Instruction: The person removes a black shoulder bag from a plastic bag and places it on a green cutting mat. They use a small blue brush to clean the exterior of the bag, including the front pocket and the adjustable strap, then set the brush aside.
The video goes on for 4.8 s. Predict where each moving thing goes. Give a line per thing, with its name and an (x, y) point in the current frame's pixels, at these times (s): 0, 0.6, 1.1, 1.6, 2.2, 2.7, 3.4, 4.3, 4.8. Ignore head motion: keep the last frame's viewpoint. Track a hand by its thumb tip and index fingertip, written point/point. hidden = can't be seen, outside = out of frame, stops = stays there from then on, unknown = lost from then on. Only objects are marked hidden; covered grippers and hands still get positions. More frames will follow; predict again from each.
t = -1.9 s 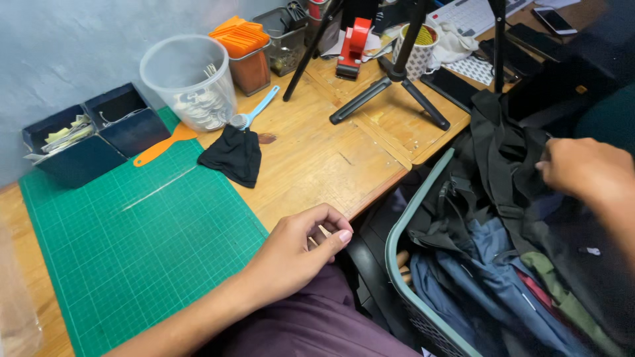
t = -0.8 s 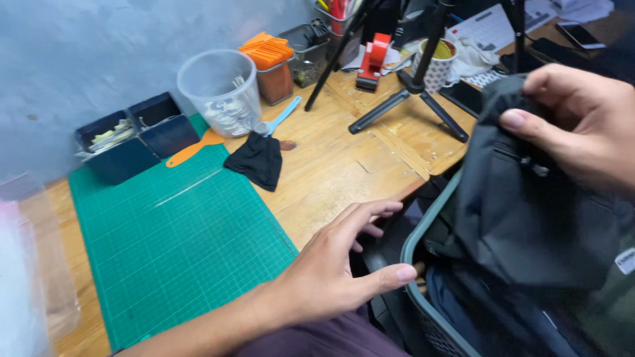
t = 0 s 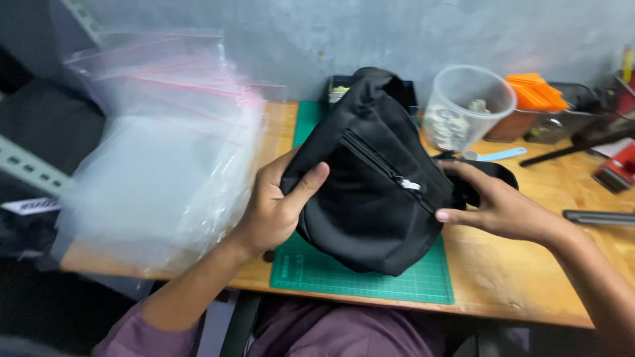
black shoulder bag: (365, 183) (227, 205) outside outside outside outside outside (227, 195) (419, 127)
left hand: (325, 167)/(331, 167) (112, 234)/(126, 227) outside outside outside outside outside (56, 190)/(50, 241) (314, 121)/(299, 94)
right hand: (439, 215)/(435, 165) (349, 159)/(334, 144) (116, 213)/(120, 188) outside outside outside outside (312, 81)/(313, 76) (507, 47)/(510, 70)

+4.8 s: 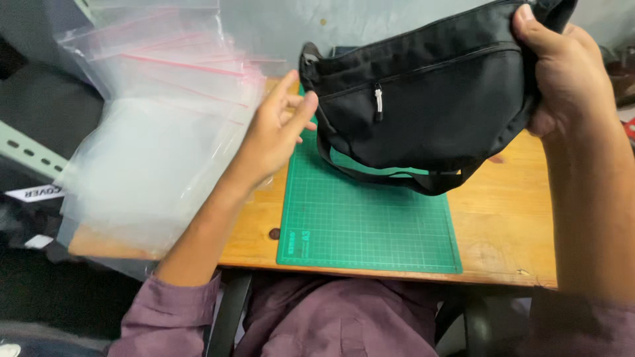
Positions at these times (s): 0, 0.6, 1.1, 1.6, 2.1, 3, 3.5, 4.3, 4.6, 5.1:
black shoulder bag: (422, 99) (346, 133) (342, 137) (379, 107) (382, 184) (369, 210) (370, 205) stops
small blue brush: hidden (502, 125) (502, 125) (502, 125) (502, 125) (502, 125) (494, 124) (340, 153) (317, 151) (328, 138)
left hand: (311, 98)/(295, 71) (296, 101)/(308, 89) (277, 79)/(296, 75) (293, 61)/(282, 52) (272, 110)/(284, 86) (306, 153)/(300, 130) (309, 146)/(305, 148) (296, 161)/(296, 147) stops
right hand: (516, 7)/(518, 33) (363, 94)/(336, 67) (405, 110)/(413, 103) (475, 48)/(497, 21) (449, 125)/(444, 122) (450, 149)/(442, 138) (512, 136)/(505, 126) (354, 159)/(350, 154) (330, 153)/(329, 151) (341, 143)/(340, 143)

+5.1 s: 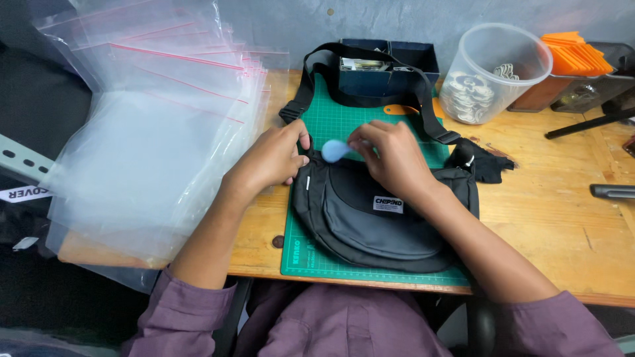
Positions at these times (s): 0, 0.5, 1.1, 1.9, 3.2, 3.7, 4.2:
black shoulder bag: (384, 213) (383, 213) (384, 213) (378, 211) (383, 211) (373, 157) (370, 160)
small blue brush: (347, 149) (343, 163) (372, 168) (354, 166) (373, 230) (360, 171) (414, 190)
left hand: (302, 164)/(304, 153) (301, 164)/(302, 155) (337, 160)/(329, 156) (307, 149)/(306, 135) (328, 250)/(342, 224) (334, 175)/(324, 169) (330, 175)/(326, 173)
right hand: (352, 146)/(351, 147) (352, 161)/(351, 161) (374, 165)/(372, 159) (362, 165)/(362, 163) (373, 233)/(374, 232) (363, 175)/(366, 171) (418, 187)/(427, 187)

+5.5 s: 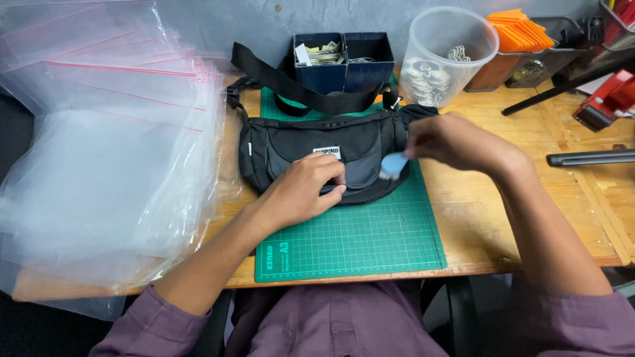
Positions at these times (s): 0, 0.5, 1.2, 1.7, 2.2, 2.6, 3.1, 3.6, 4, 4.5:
small blue brush: (402, 160) (412, 122) (326, 135) (372, 122) (347, 143) (361, 153) (313, 131) (358, 151) (380, 139) (374, 112)
left hand: (343, 187)/(336, 189) (347, 192)/(344, 193) (316, 187)/(288, 116) (317, 191)/(275, 99) (317, 190)/(281, 112) (318, 189)/(286, 130) stops
right hand: (412, 159)/(413, 155) (417, 126)/(422, 118) (328, 132)/(330, 129) (377, 123)/(383, 118) (357, 141)/(360, 138) (367, 155)/(369, 153) (317, 133)/(320, 131) (366, 151)/(366, 149) (384, 138)/(386, 135) (378, 113)/(380, 108)

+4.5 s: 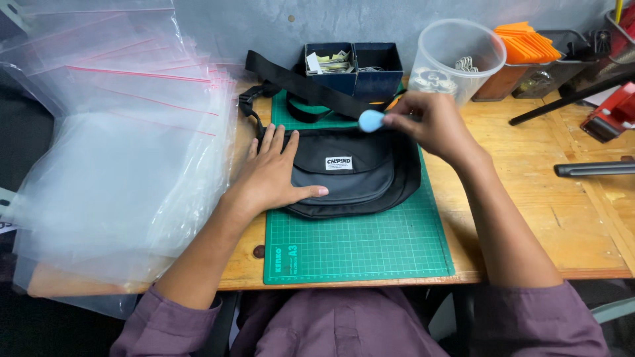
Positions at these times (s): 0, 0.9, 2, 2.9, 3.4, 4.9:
small blue brush: (383, 119) (330, 179) (392, 170) (419, 121) (389, 135) (375, 116)
left hand: (325, 193)/(295, 136) (288, 181)/(290, 171) (344, 176)/(346, 160) (352, 163)/(348, 147) (353, 183)/(344, 158) (369, 205)/(345, 171)
right hand: (386, 120)/(388, 115) (339, 179)/(333, 174) (399, 170)/(398, 172) (424, 120)/(425, 119) (392, 138)/(393, 132) (381, 115)/(385, 111)

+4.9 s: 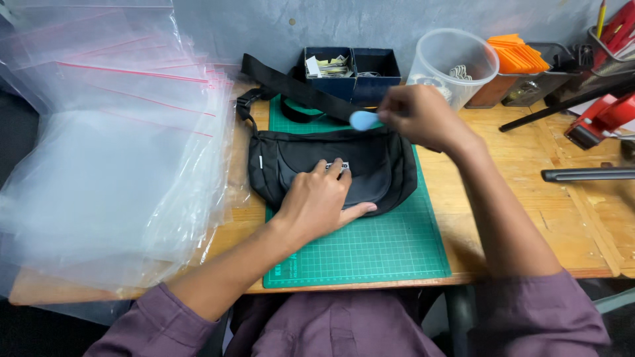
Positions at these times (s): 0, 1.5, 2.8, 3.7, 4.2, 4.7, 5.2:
small blue brush: (376, 119) (407, 169) (414, 167) (341, 181) (369, 194) (382, 184) (386, 158)
left hand: (371, 207)/(346, 173) (356, 169)/(354, 175) (354, 191)/(355, 186) (322, 166)/(309, 185) (329, 170)/(321, 184) (329, 167)/(325, 179) (309, 193)/(319, 184)
right hand: (382, 119)/(385, 115) (407, 173)/(408, 166) (418, 166)/(420, 166) (347, 181)/(355, 183) (377, 189)/(381, 187) (389, 178)/(393, 179) (382, 180)/(380, 157)

